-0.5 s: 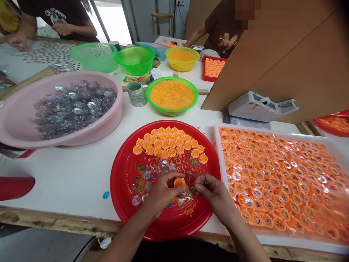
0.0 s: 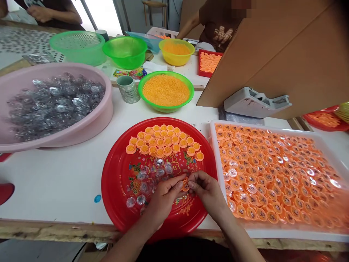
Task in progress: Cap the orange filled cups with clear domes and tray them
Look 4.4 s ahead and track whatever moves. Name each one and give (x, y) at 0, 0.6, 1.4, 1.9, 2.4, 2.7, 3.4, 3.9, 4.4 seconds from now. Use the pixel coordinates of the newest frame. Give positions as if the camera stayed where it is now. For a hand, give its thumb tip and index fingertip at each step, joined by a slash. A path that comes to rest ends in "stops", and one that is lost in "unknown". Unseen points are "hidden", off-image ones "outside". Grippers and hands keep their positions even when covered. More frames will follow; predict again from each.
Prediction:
orange filled cup: (185, 186) (186, 185) (184, 178) (263, 139) hidden hidden hidden hidden hidden
orange filled cup: (160, 153) (160, 153) (160, 153) (160, 153) (160, 153) (160, 153) (154, 163) (166, 188) (171, 194)
clear plastic dome: (186, 184) (187, 183) (184, 176) (263, 138) hidden hidden hidden hidden hidden
left hand: (186, 181)/(189, 174) (188, 191)/(190, 176) (185, 178)/(180, 171) (178, 164)/(174, 159) (160, 162)/(164, 162) (161, 163)/(165, 163) (153, 165)/(154, 161) (167, 189)/(167, 186) (174, 198)/(177, 189)
right hand: (187, 182)/(190, 186) (194, 188)/(192, 189) (186, 182)/(184, 179) (263, 133)/(259, 140) (229, 148)/(227, 148) (177, 169)/(169, 167) (194, 171)/(187, 169) (185, 205)/(178, 203) (182, 196)/(175, 198)

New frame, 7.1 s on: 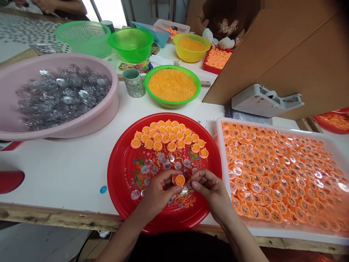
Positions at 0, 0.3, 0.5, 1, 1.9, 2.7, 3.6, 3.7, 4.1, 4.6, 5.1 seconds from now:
orange filled cup: (179, 180) (181, 176) (179, 173) (188, 180) (188, 178) (187, 185) (183, 173) (185, 176) (235, 147) hidden hidden
clear plastic dome: (189, 184) (189, 184) (182, 190) (188, 182) (188, 179) (187, 184) (183, 172) (185, 174) (235, 146) hidden hidden
left hand: (183, 187)/(184, 175) (182, 177)/(183, 170) (181, 173)/(179, 170) (185, 183)/(189, 175) (188, 185)/(187, 173) (187, 187)/(188, 180) (182, 181)/(179, 169) (182, 180)/(178, 170) (185, 166)/(182, 157) (169, 162)/(171, 162) (170, 158)/(177, 153)
right hand: (191, 182)/(193, 182) (191, 183)/(194, 184) (186, 187)/(189, 187) (190, 182)/(192, 182) (192, 182)/(194, 184) (196, 190)/(192, 193) (187, 180)/(187, 175) (187, 180)/(187, 176) (236, 146)/(236, 150) (215, 156)/(209, 154) (191, 181)/(184, 179)

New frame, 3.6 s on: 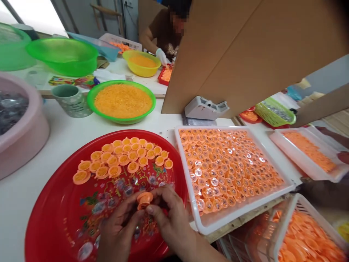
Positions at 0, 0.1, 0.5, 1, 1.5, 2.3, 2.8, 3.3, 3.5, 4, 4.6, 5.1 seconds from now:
orange filled cup: (145, 199) (147, 201) (190, 155) hidden hidden hidden hidden hidden hidden hidden hidden hidden
orange filled cup: (133, 167) (133, 167) (133, 167) (133, 167) (135, 172) (150, 192) (154, 194) (152, 212) (153, 212) (153, 209) (155, 217) (156, 192)
clear plastic dome: (145, 197) (147, 199) (190, 154) hidden hidden hidden hidden hidden hidden hidden hidden hidden
clear plastic dome: hidden hidden hidden hidden hidden (146, 205) (158, 199) (152, 212) (153, 213) (152, 207) (153, 214) (156, 190)
left hand: (144, 209)/(141, 194) (145, 208)/(142, 195) (145, 190)/(143, 179) (129, 189)/(133, 189) (131, 184)/(139, 176) (138, 204)/(146, 199) (151, 197)/(155, 192) (150, 217)/(154, 214) (151, 214)/(154, 215) (155, 218)/(158, 199) (154, 221)/(155, 207) (152, 200)/(150, 189)
right hand: (148, 207)/(147, 200) (148, 207)/(148, 202) (190, 155)/(193, 157) (176, 168)/(170, 167) (158, 202)/(150, 203) (147, 205)/(153, 202) (160, 195)/(162, 194) (154, 209)/(154, 206) (156, 208)/(152, 210) (158, 209)/(158, 208) (163, 217)/(159, 206) (159, 199)/(159, 192)

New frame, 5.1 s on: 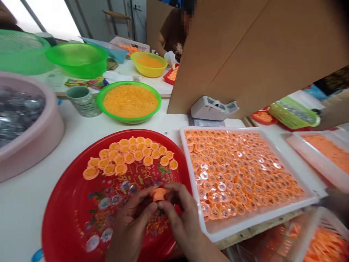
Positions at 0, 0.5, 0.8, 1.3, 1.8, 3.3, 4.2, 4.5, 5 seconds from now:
orange filled cup: (159, 194) (161, 204) (160, 206) (166, 192) (219, 141) hidden hidden hidden hidden
orange filled cup: (165, 161) (165, 161) (165, 161) (165, 161) (165, 161) (136, 198) (142, 206) (150, 208) (155, 198)
clear plastic dome: (159, 192) (161, 202) (161, 205) (166, 190) (219, 141) hidden hidden hidden hidden
clear plastic dome: hidden hidden hidden hidden hidden hidden (153, 202) (155, 208) (156, 210)
left hand: (153, 203)/(153, 190) (164, 213)/(160, 203) (163, 214)/(160, 205) unknown
right hand: (161, 202)/(161, 195) (170, 213)/(166, 202) (170, 219)/(163, 207) (158, 204)/(162, 187) (218, 136)/(220, 143) (159, 213)/(149, 219) (157, 202)/(155, 197) (155, 207)/(159, 205) (159, 207)/(162, 210)

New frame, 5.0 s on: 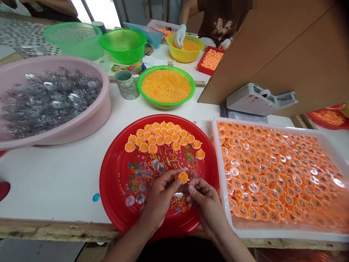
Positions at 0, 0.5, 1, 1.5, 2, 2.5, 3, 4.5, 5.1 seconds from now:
orange filled cup: (183, 178) (186, 178) (187, 178) (187, 180) (191, 169) (194, 176) (266, 149) hidden hidden
orange filled cup: (200, 154) (200, 154) (200, 154) (200, 154) (200, 154) (200, 154) (200, 154) (158, 173) (173, 178)
clear plastic dome: (186, 187) (186, 181) (187, 180) (187, 178) (191, 169) (194, 175) (267, 148) hidden hidden
left hand: (182, 178)/(184, 171) (188, 185)/(188, 184) (187, 186)/(185, 184) (185, 184)/(185, 176) (192, 173)/(188, 164) (194, 178)/(191, 171) (194, 169)/(191, 167) (170, 172)/(166, 171) (177, 183)/(178, 172)
right hand: (190, 185)/(190, 189) (191, 182)/(192, 185) (191, 182)/(194, 184) (191, 186)/(190, 181) (193, 175)/(193, 172) (199, 182)/(197, 176) (262, 142)/(261, 146) (182, 185)/(176, 181) (184, 184)/(186, 185)

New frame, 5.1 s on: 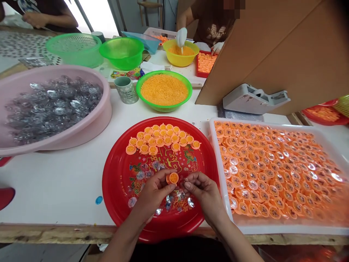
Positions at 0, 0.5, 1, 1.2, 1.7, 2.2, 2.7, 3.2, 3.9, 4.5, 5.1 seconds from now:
orange filled cup: (173, 178) (181, 175) (183, 177) (184, 176) (184, 182) (187, 183) (186, 184) (188, 182) (262, 140) hidden hidden
orange filled cup: (196, 145) (196, 145) (196, 145) (196, 145) (196, 145) (196, 145) (196, 145) (196, 145) (196, 145) (199, 148) (168, 179)
clear plastic dome: (183, 184) (183, 184) (184, 180) (184, 178) (185, 180) (188, 181) (186, 182) (188, 181) (264, 139) hidden hidden
left hand: (178, 182)/(178, 171) (178, 173)/(181, 169) (185, 182)/(184, 180) (184, 182)/(183, 180) (185, 186)/(184, 176) (187, 188)/(191, 178) (184, 186)/(189, 178) (185, 185)/(188, 178) (185, 152)/(184, 151) (195, 148)/(199, 152) (169, 183)/(171, 175)
right hand: (184, 183)/(187, 184) (186, 182)/(187, 182) (189, 182)/(189, 183) (190, 184)/(193, 179) (193, 188)/(191, 189) (198, 191)/(192, 190) (196, 190)/(192, 186) (194, 188)/(189, 181) (266, 134)/(265, 139) (231, 175)/(226, 173) (184, 196)/(176, 195)

